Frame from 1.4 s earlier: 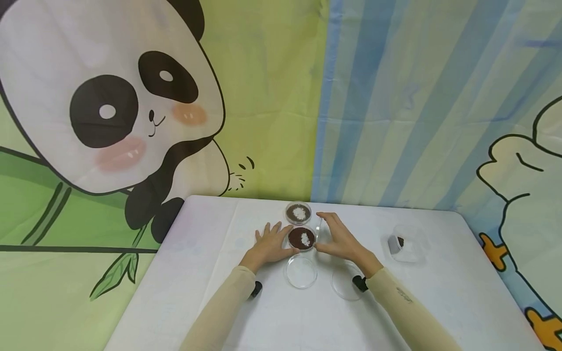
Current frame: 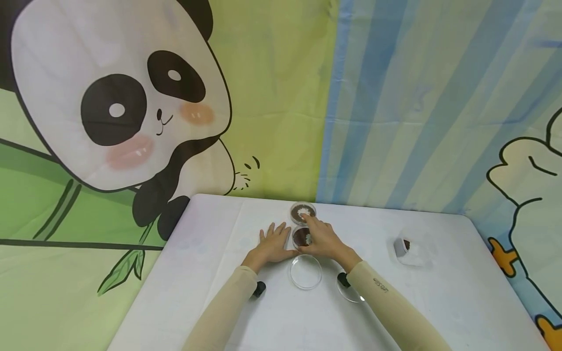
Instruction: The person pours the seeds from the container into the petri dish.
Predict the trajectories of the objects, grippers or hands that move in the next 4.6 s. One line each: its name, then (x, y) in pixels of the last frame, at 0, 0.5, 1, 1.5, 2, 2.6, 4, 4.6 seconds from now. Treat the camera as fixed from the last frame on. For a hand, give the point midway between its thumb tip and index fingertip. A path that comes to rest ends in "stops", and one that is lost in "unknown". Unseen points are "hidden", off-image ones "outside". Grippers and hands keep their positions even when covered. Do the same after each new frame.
clear plastic seed container: (414, 248) (414, 248) (414, 248) (414, 248) (414, 248) (416, 245) (356, 247) (332, 255)
left hand: (292, 240) (291, 240) (287, 246) (294, 267) (296, 270) (295, 272) unknown
right hand: (297, 233) (297, 233) (323, 231) (357, 252) (399, 250) (420, 250) (358, 250) (330, 261)

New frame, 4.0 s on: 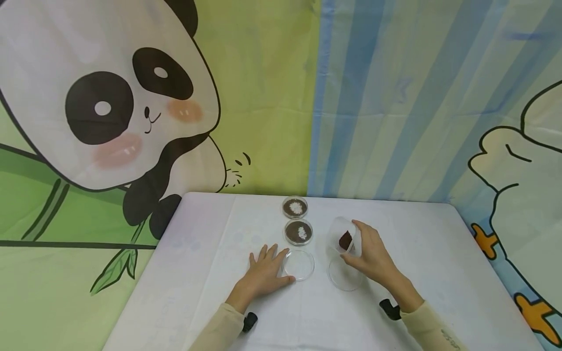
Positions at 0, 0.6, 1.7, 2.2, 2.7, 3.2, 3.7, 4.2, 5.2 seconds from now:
clear plastic seed container: (345, 238) (323, 246) (312, 246) (311, 246) (312, 244) (331, 242) (365, 238) (397, 239) (402, 239)
right hand: (347, 240) (321, 252) (310, 256) (308, 255) (309, 254) (331, 246) (370, 241) (402, 238) (407, 237)

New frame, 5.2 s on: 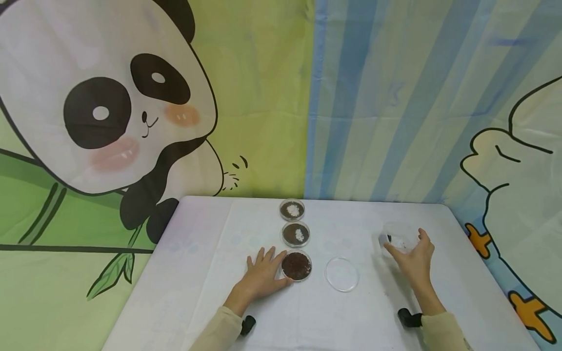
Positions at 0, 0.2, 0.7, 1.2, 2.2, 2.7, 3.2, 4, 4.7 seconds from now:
clear petri dish lid: (342, 274) (342, 274) (342, 274) (342, 274) (332, 269) (328, 267) (315, 260) (298, 263) (297, 265)
right hand: (402, 237) (392, 235) (362, 250) (347, 277) (335, 270) (329, 266) (313, 259) (293, 261) (290, 263)

